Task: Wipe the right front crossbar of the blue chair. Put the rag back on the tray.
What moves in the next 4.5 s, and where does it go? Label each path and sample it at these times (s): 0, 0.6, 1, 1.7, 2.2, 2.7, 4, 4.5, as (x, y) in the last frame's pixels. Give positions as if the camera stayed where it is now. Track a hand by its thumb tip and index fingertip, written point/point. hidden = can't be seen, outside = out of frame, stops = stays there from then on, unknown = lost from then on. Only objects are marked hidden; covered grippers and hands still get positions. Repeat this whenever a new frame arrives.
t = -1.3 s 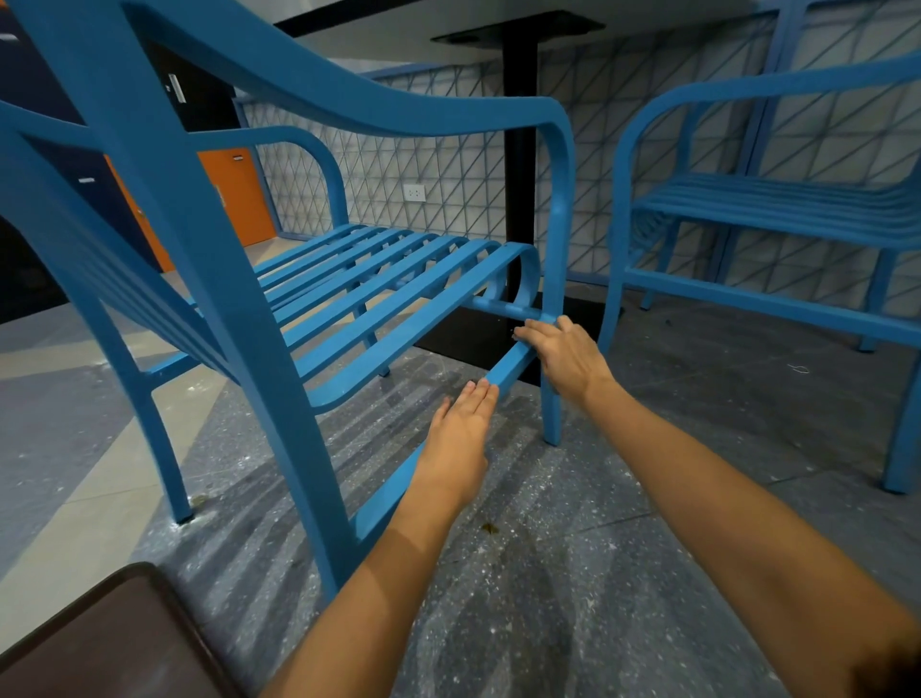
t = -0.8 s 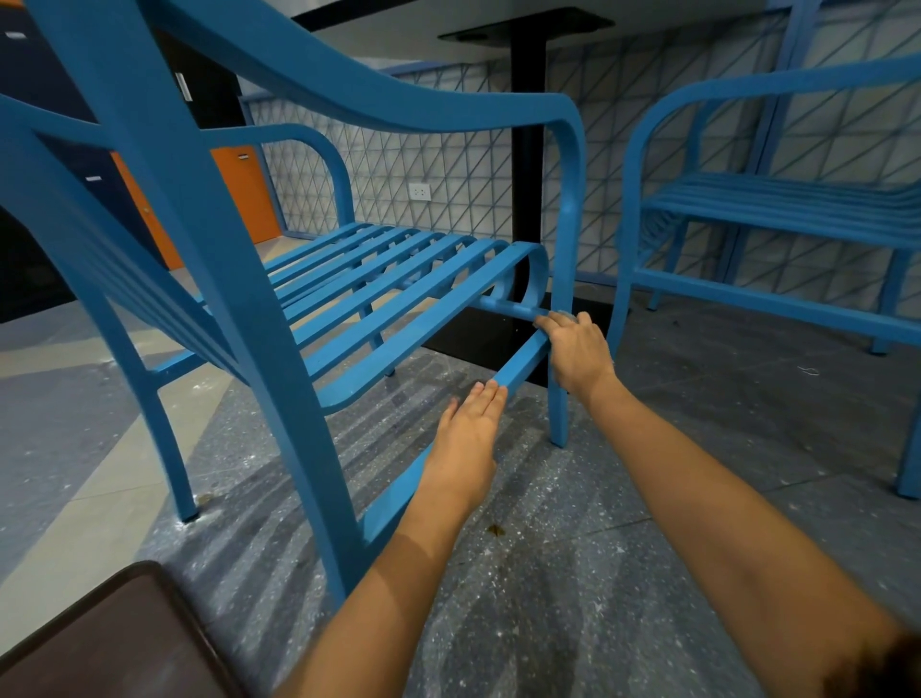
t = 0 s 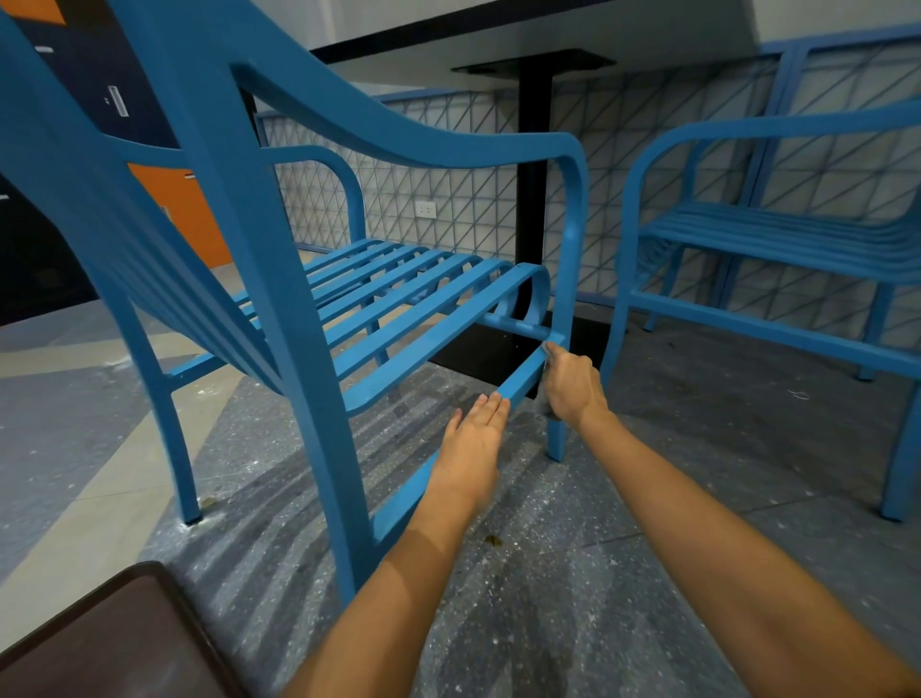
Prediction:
grey rag: (545, 386) (540, 414) (542, 451) (560, 397) hidden hidden hidden hidden
left hand: (476, 446)/(504, 380) (475, 475)/(496, 405) (491, 438)/(509, 457) (535, 331)/(538, 332) unknown
right hand: (554, 362)/(548, 339) (538, 381)/(527, 374) (538, 406)/(521, 419) (535, 363)/(537, 350) unknown

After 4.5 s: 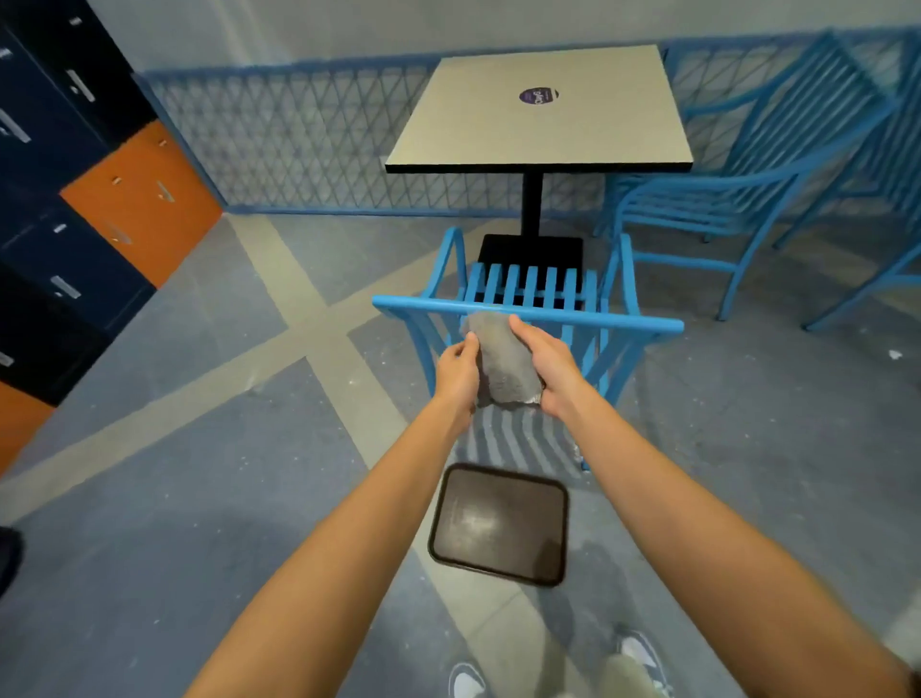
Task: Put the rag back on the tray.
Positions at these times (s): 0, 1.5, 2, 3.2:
grey rag: (504, 360) (507, 491) (502, 515) (503, 521)
left hand: (472, 335)/(487, 345) (496, 476)/(494, 485) (493, 498)/(490, 504) (494, 500)/(486, 500)
right hand: (505, 323)/(498, 333) (510, 478)/(511, 480) (506, 500)/(507, 504) (513, 503)/(521, 501)

